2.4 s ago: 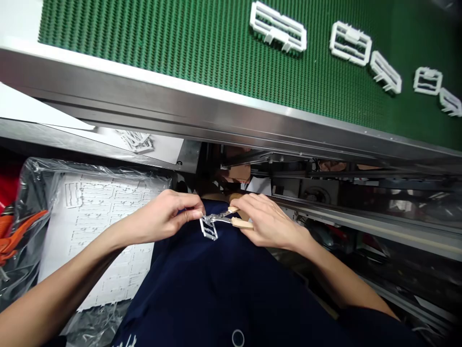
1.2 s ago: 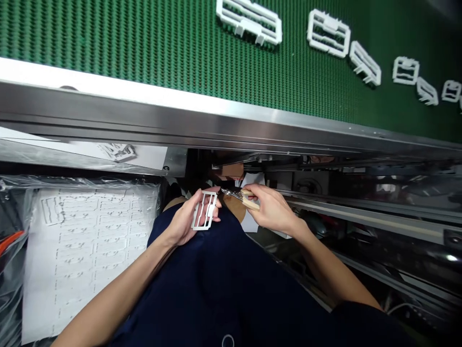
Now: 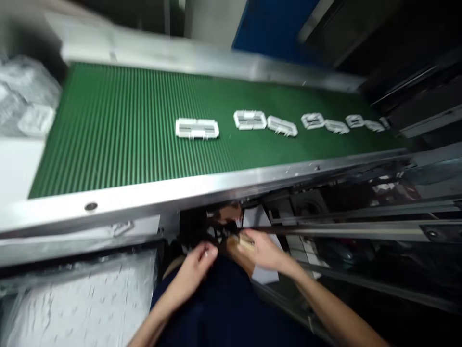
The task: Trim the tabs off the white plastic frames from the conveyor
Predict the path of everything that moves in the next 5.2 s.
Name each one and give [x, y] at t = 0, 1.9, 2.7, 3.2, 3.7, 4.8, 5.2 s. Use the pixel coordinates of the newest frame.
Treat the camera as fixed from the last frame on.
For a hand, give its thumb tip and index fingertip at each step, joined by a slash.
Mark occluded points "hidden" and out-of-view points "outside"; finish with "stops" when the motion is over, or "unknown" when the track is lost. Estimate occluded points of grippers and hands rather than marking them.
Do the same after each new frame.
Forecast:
cutting pliers with tan handles: [243, 242] [399, 210] outside [227, 118] [204, 123] [219, 228] [215, 223]
white plastic frame: [205, 254] hidden hidden [217, 246] [161, 282] [165, 251] [169, 246]
white plastic frame: [196, 128] [196, 128] [196, 128] [196, 128] [181, 155] [202, 263] [203, 260]
right hand: [241, 241]/[240, 237] [396, 216]/[393, 206] outside [235, 138]/[237, 129] [205, 176]/[201, 150] [208, 258]/[214, 242] [207, 255]/[210, 237]

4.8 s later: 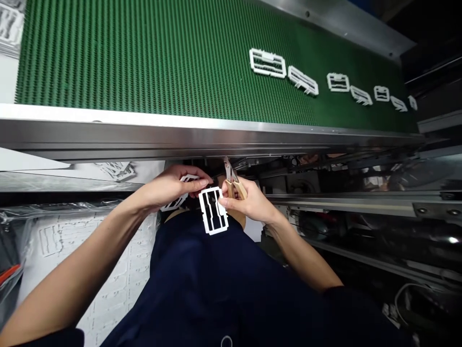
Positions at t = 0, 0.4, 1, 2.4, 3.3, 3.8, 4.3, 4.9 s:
cutting pliers with tan handles: [232, 181] [228, 177] [226, 178] [238, 216] [242, 213] [235, 202] [233, 191] [228, 194]
white plastic frame: [178, 195] [181, 193] [184, 193] [200, 210] [205, 205] [203, 206] [203, 219] [210, 218]
white plastic frame: [214, 210] [212, 210] [210, 211] [215, 241] [218, 238] [219, 232] [219, 236] [221, 224]
left hand: [211, 182]/[212, 182] [211, 186]/[209, 188] [210, 186]/[206, 192] [217, 211]/[210, 219] [222, 207]/[218, 215] [225, 199]/[222, 205] [223, 215]/[229, 203] [228, 224]/[227, 205]
right hand: [220, 205]/[226, 193] [218, 204]/[221, 190] [218, 202]/[219, 190] [252, 216]/[242, 210] [255, 212]/[259, 215] [225, 222]/[228, 213] [224, 206]/[227, 202] [222, 204]/[224, 201]

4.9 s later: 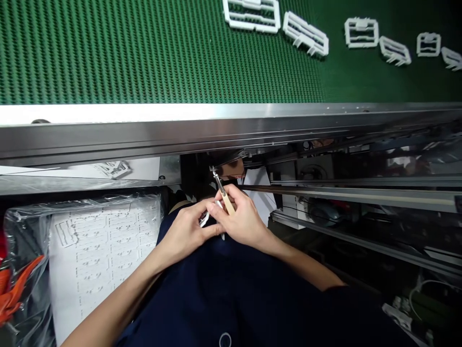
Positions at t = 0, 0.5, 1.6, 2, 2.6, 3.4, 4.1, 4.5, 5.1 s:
cutting pliers with tan handles: [223, 193] [227, 194] [222, 180] [241, 174] [240, 174] [221, 177] [257, 168] outside [207, 174]
white plastic frame: [204, 219] [182, 235] [195, 202] [186, 213] [188, 216] [191, 213] [194, 222] [195, 222] [135, 237]
white plastic frame: [220, 220] [190, 213] [204, 202] [211, 204] [212, 206] [197, 209] [201, 214] [206, 221] [139, 233]
white plastic frame: [251, 12] [251, 12] [251, 12] [251, 12] [251, 12] [251, 12] [251, 12] outside [182, 212]
left hand: [223, 225]/[224, 203] [191, 199]/[208, 197] [214, 203]/[209, 182] [208, 194]/[208, 185] [201, 185]/[208, 186] [191, 178]/[209, 185] [205, 186]/[215, 189] [212, 200]/[214, 204] [155, 201]/[168, 193]
right hand: [215, 204]/[219, 200] [231, 200]/[229, 193] [212, 192]/[219, 188] [223, 185]/[226, 179] [224, 186]/[226, 179] [211, 189]/[215, 185] [246, 177]/[247, 171] [253, 20]/outside [194, 213]/[206, 195]

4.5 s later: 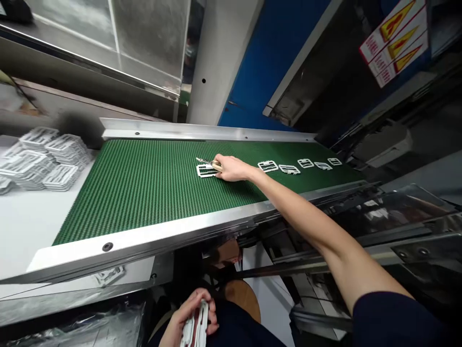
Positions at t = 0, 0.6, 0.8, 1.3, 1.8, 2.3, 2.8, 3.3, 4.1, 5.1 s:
cutting pliers with tan handles: [212, 165] [201, 264] [212, 265] [217, 261] [220, 259] [220, 259] [217, 261] [214, 262] [221, 267] [219, 307]
white plastic frame: [188, 328] [137, 346] [148, 339] [163, 328] [161, 331] [161, 330] [162, 328] [164, 328] [155, 328] [170, 322]
white plastic frame: [200, 324] [141, 340] [152, 333] [166, 323] [164, 326] [164, 325] [165, 324] [167, 324] [158, 323] [171, 319]
white plastic frame: [208, 171] [184, 304] [188, 306] [195, 295] [198, 295] [198, 294] [197, 295] [194, 299] [200, 297] outside
left hand: [205, 293]/[207, 298] [161, 297]/[170, 289] [174, 290]/[175, 292] [184, 283]/[182, 287] [184, 287]/[180, 290] [185, 287]/[180, 290] [185, 290]/[181, 292] [185, 290]/[181, 292] [183, 292]/[181, 298] [190, 310]/[187, 328]
right hand: [220, 176]/[217, 168] [192, 302]/[200, 283] [202, 286]/[205, 281] [210, 284]/[212, 276] [212, 274]/[215, 277] [215, 264]/[214, 274] [212, 270]/[213, 279] [208, 277]/[211, 284] [211, 291]/[215, 280] [217, 323]/[212, 311]

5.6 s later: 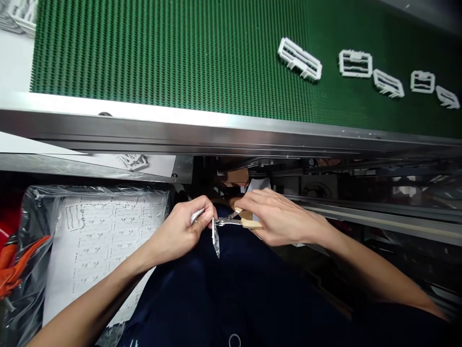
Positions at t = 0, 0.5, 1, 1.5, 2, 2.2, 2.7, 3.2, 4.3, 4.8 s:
cutting pliers with tan handles: [238, 219] [240, 219] [227, 208] [231, 197] [235, 199] [235, 200] [234, 202] [231, 197] stops
white plastic frame: [196, 215] [202, 214] [192, 217] [191, 214] [191, 222] [192, 222] [190, 224] hidden hidden hidden
white plastic frame: [216, 236] [218, 237] [214, 226] [209, 213] [200, 214] stops
left hand: [216, 210]/[212, 223] [219, 212]/[214, 223] [218, 199]/[214, 206] [202, 190]/[214, 190] [199, 190]/[215, 193] [200, 192]/[216, 195] [199, 195]/[215, 196] [202, 188]/[217, 192] stops
right hand: [252, 223]/[237, 215] [263, 216]/[251, 216] [220, 225]/[223, 216] [213, 211]/[222, 209] [237, 205]/[234, 198] [240, 205]/[235, 198] [240, 204]/[240, 207] [234, 201]/[231, 196] stops

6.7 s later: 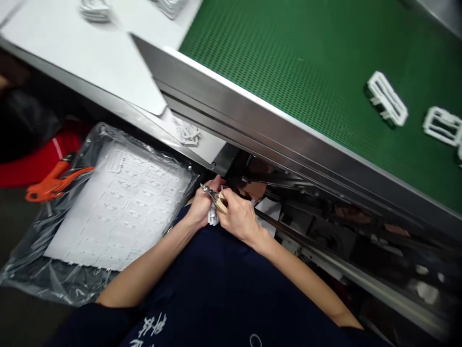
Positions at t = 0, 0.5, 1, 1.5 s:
cutting pliers with tan handles: [216, 199] [212, 167] [213, 151] [205, 144]
white plastic frame: [213, 214] [122, 181] [111, 165] [163, 179]
left hand: [221, 179]/[226, 184] [128, 174]/[128, 175] [113, 166]/[109, 168] [156, 178]/[158, 182]
right hand: [221, 207]/[220, 201] [208, 172]/[214, 160] [209, 160]/[213, 144] [193, 169]/[190, 160]

